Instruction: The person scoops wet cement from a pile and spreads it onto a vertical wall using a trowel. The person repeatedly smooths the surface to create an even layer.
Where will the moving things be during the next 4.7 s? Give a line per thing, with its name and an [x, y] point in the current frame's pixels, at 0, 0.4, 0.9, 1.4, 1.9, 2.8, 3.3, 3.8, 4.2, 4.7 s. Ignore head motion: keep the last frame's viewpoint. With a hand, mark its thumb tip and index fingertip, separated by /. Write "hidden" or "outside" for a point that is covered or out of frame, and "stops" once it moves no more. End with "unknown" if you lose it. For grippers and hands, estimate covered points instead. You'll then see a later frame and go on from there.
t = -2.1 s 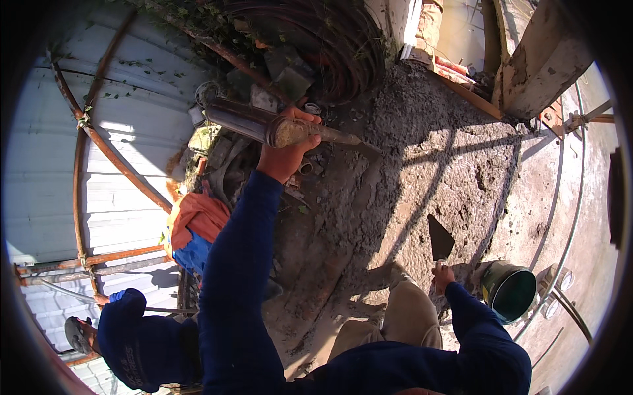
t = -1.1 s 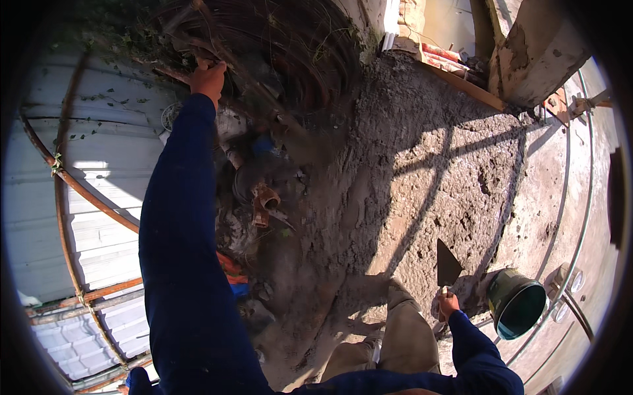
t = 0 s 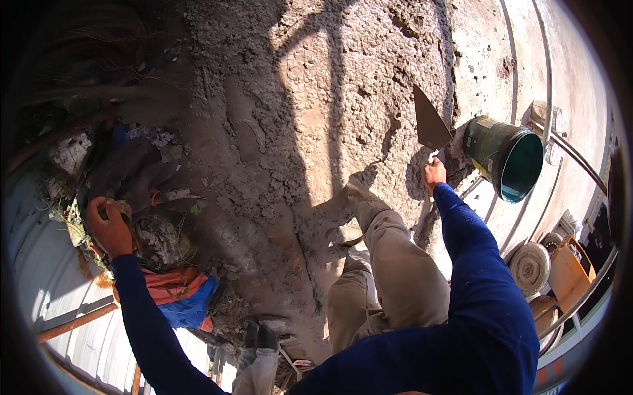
pointed masonry trowel: [431, 128] [412, 130] [385, 128] [351, 92] [286, 99] [264, 129] [251, 51] [264, 117] [240, 111] [226, 45]
left hand: [108, 202]/[103, 199] [105, 202]/[103, 201] [103, 207]/[102, 207] [118, 203]/[114, 201] [127, 197]/[120, 196] stops
right hand: [422, 165]/[427, 163] [405, 164]/[407, 164] [372, 146]/[375, 147] [332, 119]/[337, 121] [283, 144]/[292, 135] [298, 157]/[294, 145] [273, 92]/[270, 82] [305, 142]/[299, 128] [270, 106]/[273, 99] [247, 44]/[259, 46]

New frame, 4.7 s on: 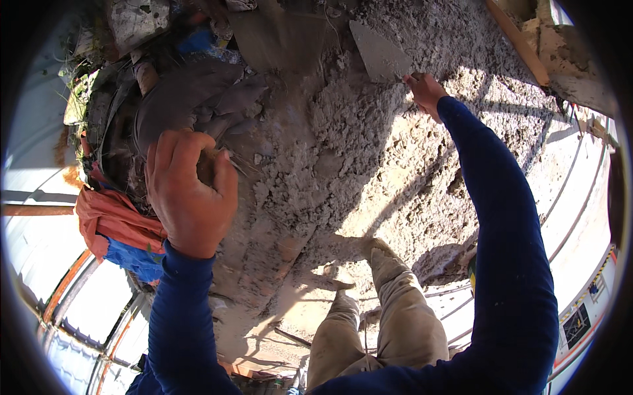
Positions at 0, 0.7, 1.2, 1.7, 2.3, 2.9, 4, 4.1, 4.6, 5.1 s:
pointed masonry trowel: [383, 57] [393, 48] [391, 39] [359, 95] [357, 113] [357, 91] [360, 130] [352, 148] [427, 127] [371, 67]
left hand: [218, 157]/[210, 149] [215, 157]/[208, 147] [216, 158]/[208, 149] [215, 159]/[207, 152] [212, 163]/[205, 155] [215, 162]/[207, 154] [214, 160]/[206, 152] [210, 162]/[203, 155] [203, 160]/[199, 153] [204, 161]/[201, 156]
right hand: [406, 77]/[406, 84] [414, 70]/[418, 70] [412, 61]/[419, 62] [384, 105]/[389, 110] [384, 135]/[389, 130] [388, 110]/[392, 106] [386, 157]/[389, 155] [379, 171]/[384, 168] [419, 154]/[418, 158] [373, 101]/[378, 104]

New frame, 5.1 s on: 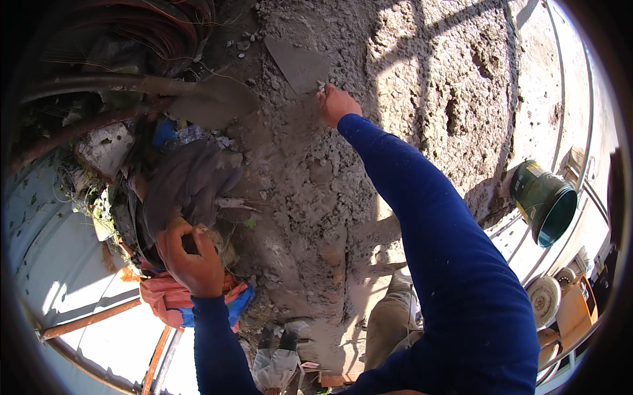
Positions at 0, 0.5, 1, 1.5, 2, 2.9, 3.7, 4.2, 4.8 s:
pointed masonry trowel: [302, 69] [437, 88] [435, 91] [379, 85] [376, 59] [326, 81] [319, 79] [431, 80] [379, 32]
left hand: [195, 234]/[190, 232] [193, 236]/[188, 235] [192, 235]/[187, 235] [190, 237]/[185, 237] [190, 234]/[186, 235] [190, 231]/[186, 231] [189, 232]/[185, 232] [182, 234]/[179, 235] [191, 234]/[186, 233]
right hand: [321, 97]/[329, 96] [438, 127]/[438, 122] [392, 137]/[400, 130] [369, 131]/[380, 120] [351, 105]/[360, 99] [327, 118]/[327, 126] [338, 116]/[346, 116] [432, 114]/[438, 115] [381, 56]/[375, 70]

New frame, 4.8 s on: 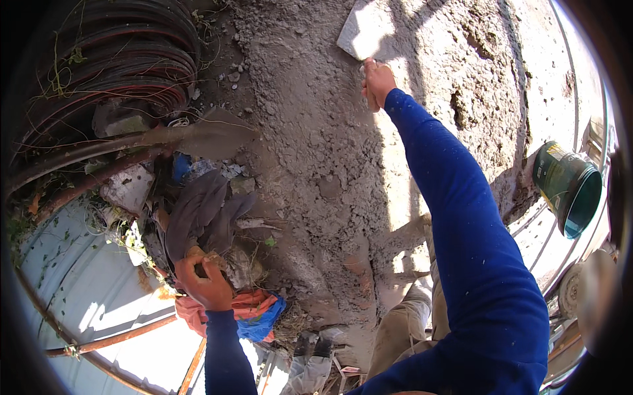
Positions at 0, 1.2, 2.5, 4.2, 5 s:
pointed masonry trowel: [363, 35] [279, 43] [483, 67] [458, 94] [495, 53]
right hand: [370, 60]/[368, 75] [291, 76]/[294, 62] [476, 104]/[479, 100] [419, 137]/[423, 136] [459, 91]/[464, 93]

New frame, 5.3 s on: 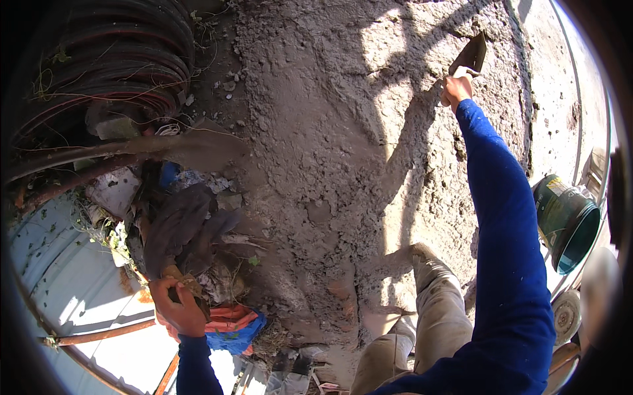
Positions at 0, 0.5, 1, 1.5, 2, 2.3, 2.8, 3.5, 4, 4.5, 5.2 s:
pointed masonry trowel: [473, 57] [352, 40] [432, 89] [363, 171] [330, 131] [327, 32] [345, 46] [387, 47] [334, 123] [433, 100] [290, 171]
left hand: [179, 287]/[175, 284] [183, 285]/[179, 283] [184, 282]/[180, 282] [184, 282]/[179, 281] [185, 287]/[181, 285] [187, 292]/[181, 286] [187, 291]/[183, 288] [183, 287]/[179, 284] [179, 280]/[175, 281] [180, 278]/[178, 279] [189, 273]/[184, 277]
right hand: [447, 92]/[451, 93] [334, 99]/[348, 87] [397, 133]/[412, 129] [396, 210]/[396, 197] [378, 127]/[380, 114] [379, 35]/[381, 29] [383, 60]/[394, 72] [404, 86]/[405, 97] [360, 166]/[366, 163] [431, 135]/[422, 146] [323, 199]/[330, 192]

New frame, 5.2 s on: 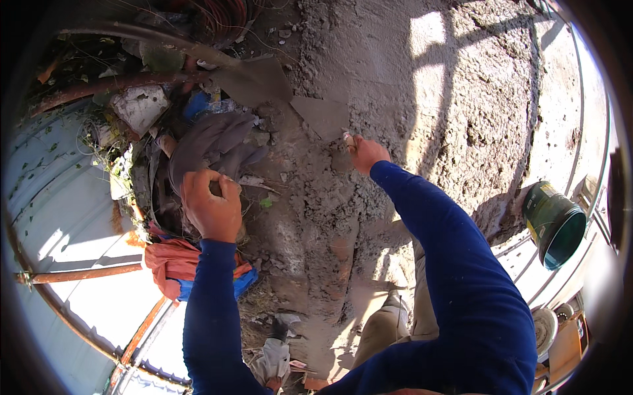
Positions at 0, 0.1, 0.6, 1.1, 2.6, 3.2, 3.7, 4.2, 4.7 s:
pointed masonry trowel: [325, 118] [330, 106] [372, 83] [388, 88] [371, 167] [422, 146] [515, 192] [477, 185] [447, 178]
left hand: [223, 179]/[218, 181] [222, 180]/[217, 183] [226, 180]/[220, 182] [225, 178]/[220, 181] [226, 174]/[222, 177] [214, 176]/[210, 177] [183, 179]/[179, 178] [172, 168]/[170, 167] [182, 154]/[178, 156]
right hand: [352, 148]/[357, 144] [367, 126]/[370, 121] [399, 124]/[403, 116] [426, 127]/[425, 119] [413, 189]/[403, 175] [432, 196]/[435, 189] [501, 221]/[505, 220] [459, 209]/[463, 207] [437, 189]/[434, 196]

